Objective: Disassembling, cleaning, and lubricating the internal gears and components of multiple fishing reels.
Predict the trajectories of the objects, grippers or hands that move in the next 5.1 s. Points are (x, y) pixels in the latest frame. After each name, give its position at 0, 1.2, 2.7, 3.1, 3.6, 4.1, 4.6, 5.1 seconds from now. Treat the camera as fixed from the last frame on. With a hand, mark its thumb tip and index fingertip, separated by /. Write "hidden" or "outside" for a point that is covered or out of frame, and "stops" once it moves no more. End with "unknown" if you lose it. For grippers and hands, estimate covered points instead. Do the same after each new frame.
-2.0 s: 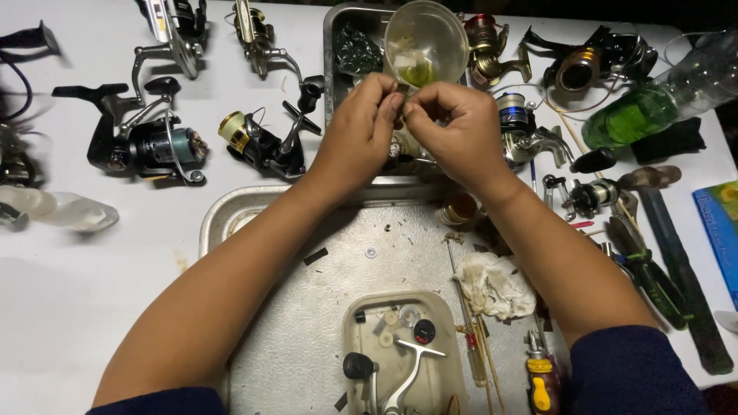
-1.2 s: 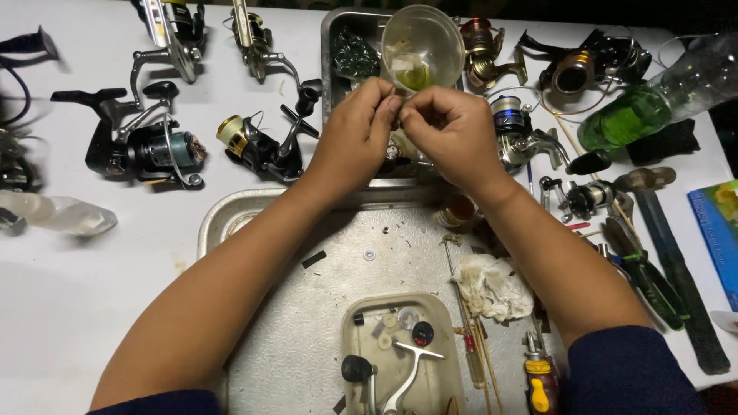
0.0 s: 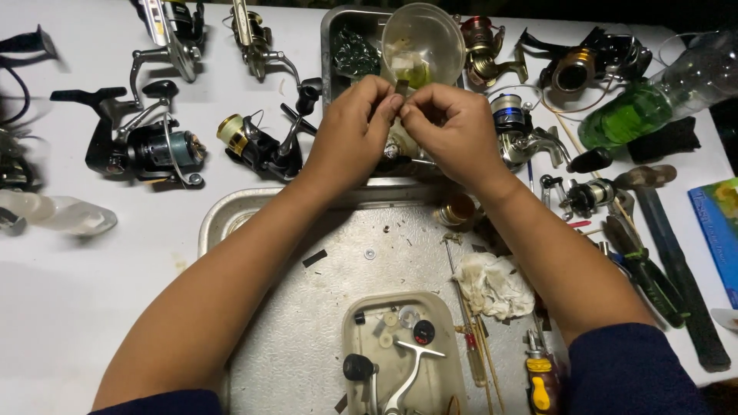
small dark sandpaper strip: (401, 89) (402, 93) (396, 88) (397, 88) (397, 92) (398, 92) (407, 103) (402, 91)
left hand: (395, 102)/(392, 109) (398, 99)/(399, 112) (395, 95)/(399, 95) (394, 93)/(396, 90) (397, 101)/(401, 100) (399, 103)/(404, 101) (410, 112)/(407, 111) (396, 101)/(395, 86)
right hand: (401, 110)/(401, 119) (402, 111)/(401, 119) (417, 96)/(414, 109) (419, 93)/(415, 108) (404, 101)/(408, 98) (411, 99)/(407, 95) (414, 93)/(406, 87) (411, 96)/(406, 109)

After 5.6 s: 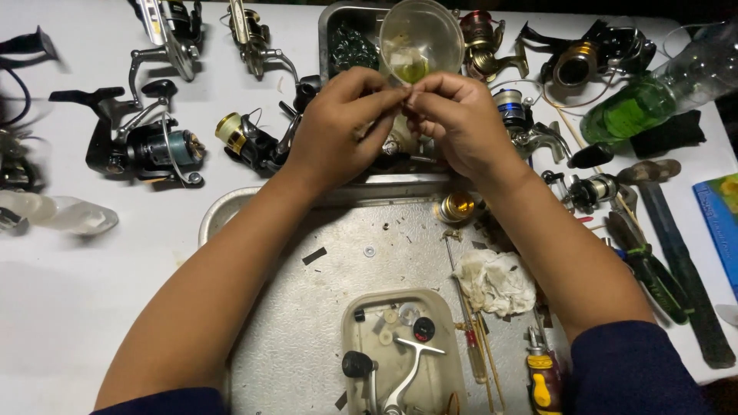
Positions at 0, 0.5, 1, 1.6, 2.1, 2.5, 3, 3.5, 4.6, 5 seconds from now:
small dark sandpaper strip: (393, 85) (387, 82) (373, 69) (402, 93) (395, 89) stops
left hand: (393, 109)/(404, 86) (392, 91)/(392, 103) (376, 80)/(380, 75) (396, 100)/(400, 93) (393, 97)/(396, 99) (393, 96)/(398, 94) (389, 99)/(384, 109) (391, 103)/(386, 113) (393, 103)/(386, 115) (396, 107)/(390, 116)
right hand: (409, 99)/(413, 100) (399, 103)/(401, 104) (409, 94)/(406, 105) (405, 100)/(405, 112) (404, 101)/(400, 110) (405, 101)/(399, 110) (402, 103)/(397, 117) stops

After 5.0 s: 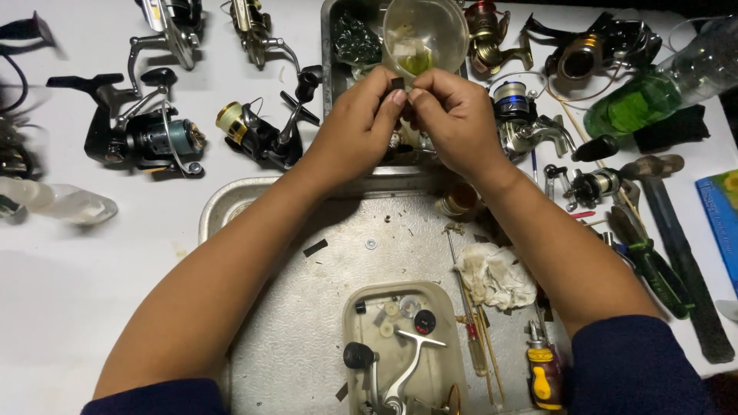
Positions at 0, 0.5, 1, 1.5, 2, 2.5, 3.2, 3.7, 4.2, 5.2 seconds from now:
small dark sandpaper strip: (398, 84) (388, 67) (402, 81) (394, 73) (402, 84) (405, 80) (400, 83) (399, 81) (390, 77) hidden
small grey washer: hidden (416, 79) (421, 82) (409, 91) hidden hidden hidden hidden (414, 85) (428, 67)
left hand: (399, 98)/(394, 107) (394, 80)/(392, 103) (399, 83)/(400, 88) (394, 82)/(398, 87) (397, 93)/(399, 95) (398, 87)/(403, 82) (398, 90)/(398, 101) (394, 93)/(390, 105) (392, 86)/(395, 97) (400, 96)/(399, 83)
right hand: (409, 93)/(406, 112) (425, 80)/(419, 97) (427, 83)/(428, 101) (414, 89)/(408, 94) (407, 98)/(405, 115) (416, 86)/(412, 107) (406, 97)/(412, 124) (404, 99)/(412, 130) (419, 88)/(411, 111) (431, 73)/(413, 85)

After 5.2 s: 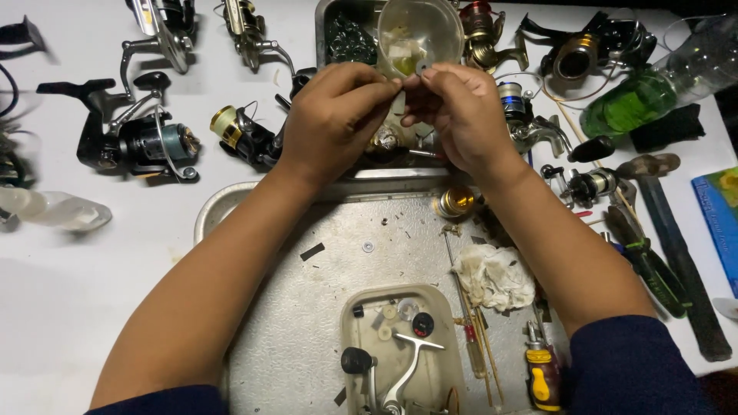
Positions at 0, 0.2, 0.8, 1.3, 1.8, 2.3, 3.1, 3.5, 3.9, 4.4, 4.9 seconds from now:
small grey washer: (423, 69) (422, 69) (431, 65) (408, 84) hidden hidden hidden hidden hidden hidden hidden
left hand: (395, 99)/(394, 85) (392, 98)/(395, 84) (396, 97)/(396, 88) (395, 94)/(398, 91) (391, 96)/(390, 100) (393, 101)/(389, 110) stops
right hand: (426, 75)/(408, 87) (425, 76)/(407, 85) (428, 72)/(413, 84) (406, 94)/(406, 117) (402, 101)/(412, 131) (402, 105)/(411, 134) (398, 106)/(411, 134) (400, 104)/(410, 133) (405, 100)/(422, 126) stops

